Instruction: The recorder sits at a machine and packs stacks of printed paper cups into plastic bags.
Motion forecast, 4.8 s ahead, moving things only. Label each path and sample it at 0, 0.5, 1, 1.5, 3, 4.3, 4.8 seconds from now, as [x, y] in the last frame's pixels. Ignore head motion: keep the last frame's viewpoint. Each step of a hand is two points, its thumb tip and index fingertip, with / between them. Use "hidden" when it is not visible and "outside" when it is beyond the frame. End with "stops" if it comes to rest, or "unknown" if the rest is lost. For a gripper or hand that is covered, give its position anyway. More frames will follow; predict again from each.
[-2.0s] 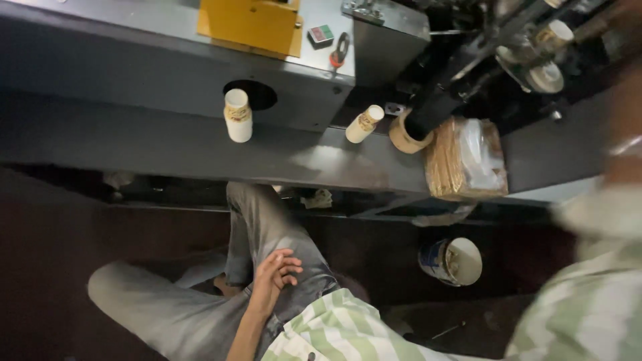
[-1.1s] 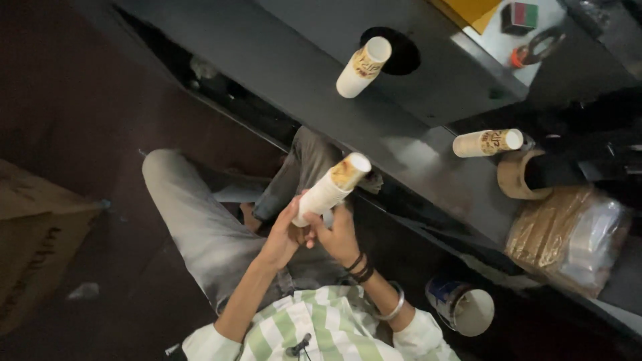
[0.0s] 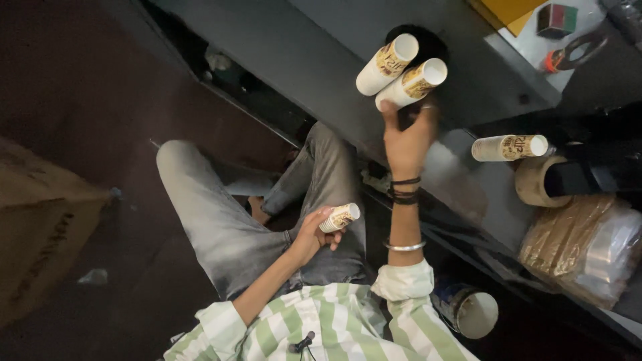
stack of printed paper cups: [510, 147] [510, 147] [510, 147] [510, 147] [430, 105] [447, 126] [447, 126]
short stack of printed paper cups: [340, 218] [339, 218] [338, 217] [317, 220] hidden hidden hidden
short stack of printed paper cups: hidden [455, 65] [484, 76] [324, 208] hidden hidden hidden
short stack of printed paper cups: hidden hidden hidden hidden hidden [489, 138] [502, 155]
left hand: [326, 210]/[340, 215] [325, 208]/[339, 216] [323, 209]/[340, 214] [301, 202]/[327, 196] [338, 225]/[346, 225] [342, 228]/[349, 228] [347, 220]/[353, 221]
right hand: [383, 102]/[420, 88] [428, 76]/[467, 51] [453, 88]/[507, 66] [316, 221]/[327, 204] [428, 110]/[455, 92] [458, 142]/[508, 137] [605, 259]/[633, 267]

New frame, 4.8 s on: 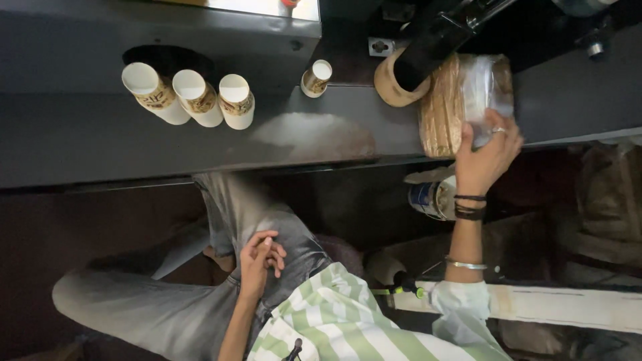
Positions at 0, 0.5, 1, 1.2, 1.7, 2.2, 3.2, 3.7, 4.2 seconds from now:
bunch of clear plastic bags: [485, 97] [475, 117] [267, 236] [234, 296] [235, 276] [204, 290] [252, 300] [258, 296] [257, 278]
left hand: [268, 239]/[277, 234] [265, 252]/[274, 245] [253, 253]/[288, 235] [225, 269]/[244, 250] [216, 270]/[217, 267] [206, 281]/[221, 277] [250, 283]/[229, 261] [274, 285]/[269, 269] [266, 276]/[270, 272]
right hand: [463, 122]/[483, 114] [490, 123]/[493, 126] [294, 253]/[294, 248] [264, 269]/[266, 265] [275, 298]/[264, 298] outside [246, 262]/[229, 249] [251, 261]/[245, 256] [254, 230]/[250, 228]

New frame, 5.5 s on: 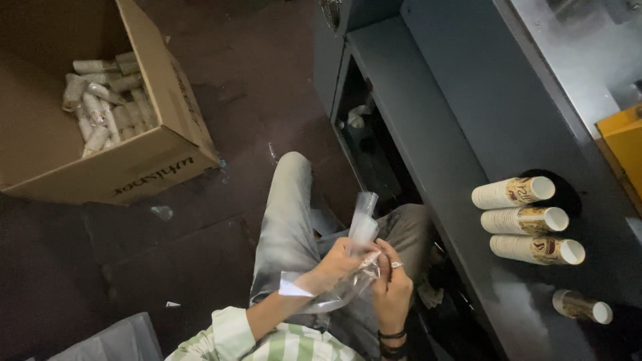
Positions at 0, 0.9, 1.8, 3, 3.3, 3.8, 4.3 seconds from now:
stack of printed paper cups: [537, 250] [537, 250] [494, 272] [338, 265] hidden hidden hidden
bunch of clear plastic bags: [349, 256] [348, 266] [421, 264] [312, 242] [219, 214] [379, 263] [398, 255]
left hand: [375, 256]/[383, 254] [361, 279]/[356, 285] [446, 265]/[450, 266] [315, 233]/[319, 231] [221, 191]/[231, 179] [385, 291]/[387, 242] [380, 283]/[396, 236]
right hand: [381, 254]/[379, 242] [358, 286]/[354, 285] [493, 268]/[505, 262] [388, 272]/[393, 256] [398, 263]/[401, 250] [385, 270]/[384, 270] [391, 264]/[392, 259]

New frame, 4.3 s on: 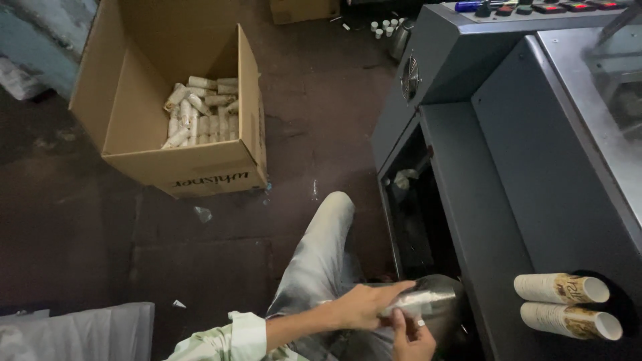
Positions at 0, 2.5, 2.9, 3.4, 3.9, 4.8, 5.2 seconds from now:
bunch of clear plastic bags: [409, 304] [390, 271] [383, 270] [380, 277] [377, 272] [373, 248] [427, 255]
left hand: [386, 324]/[412, 282] [392, 280]/[408, 278] [396, 269]/[401, 269] [397, 273]/[391, 282] [391, 265]/[395, 267] [379, 242]/[383, 246] [437, 272]/[436, 267]
right hand: [400, 313]/[402, 309] [421, 286]/[411, 286] [401, 276]/[398, 274] [397, 281]/[395, 281] [407, 277]/[403, 278] [399, 258]/[396, 251] [454, 282]/[454, 275]

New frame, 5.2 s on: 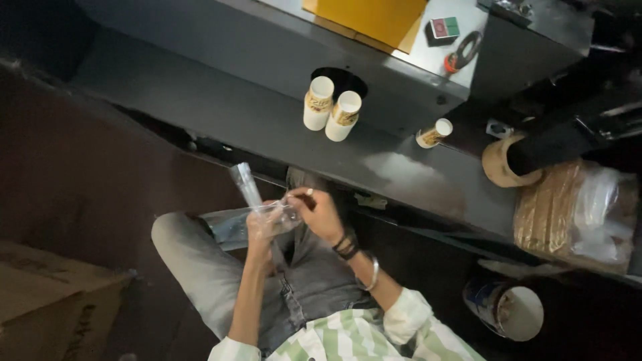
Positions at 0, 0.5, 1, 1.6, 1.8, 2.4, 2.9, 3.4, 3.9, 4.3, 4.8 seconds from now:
stack of printed paper cups: [343, 116] [347, 117] [318, 184] [267, 316] [258, 300] [176, 300] hidden hidden hidden hidden hidden
bunch of clear plastic bags: [261, 209] [304, 108] [292, 168] [236, 253] [237, 261] [134, 313] [242, 251] [283, 232] [277, 231] [267, 237] [264, 239]
tall stack of printed paper cups: hidden hidden hidden hidden hidden hidden hidden outside [580, 115] [414, 147] [363, 131]
left hand: [280, 208]/[279, 204] [344, 115]/[342, 117] [319, 176]/[317, 173] [263, 265]/[260, 256] [255, 272]/[255, 260] [141, 291]/[174, 279] [237, 229]/[247, 226] [283, 210]/[290, 210] [277, 211]/[284, 210] [266, 218]/[273, 219] [262, 220]/[269, 220]
right hand: [292, 202]/[288, 197] [383, 93]/[383, 86] [351, 163]/[352, 152] [263, 307]/[273, 321] [269, 244]/[266, 253] [270, 252]/[265, 236] [347, 223]/[345, 214] outside outside [387, 177]/[415, 155] [357, 139]/[407, 113]

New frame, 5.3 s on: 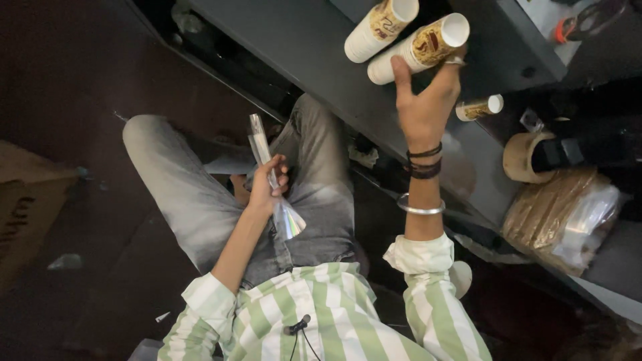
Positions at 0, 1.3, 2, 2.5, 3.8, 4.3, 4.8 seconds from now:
bunch of clear plastic bags: [274, 178] [275, 179] [285, 165] [295, 168] [359, 213] [355, 194] [324, 185]
short stack of printed paper cups: hidden [511, 42] [561, 110] [541, 96] stops
left hand: [274, 159]/[282, 159] [275, 160]/[282, 160] [286, 146]/[295, 148] [278, 145]/[305, 142] [362, 206]/[357, 204] [361, 179]/[362, 174] [326, 168]/[326, 165]
right hand: [394, 64]/[435, 42] [464, 64]/[538, 39] [531, 106]/[576, 104] [478, 129]/[542, 132] [388, 188]/[386, 185] [394, 178]/[393, 170] [358, 177]/[357, 174]

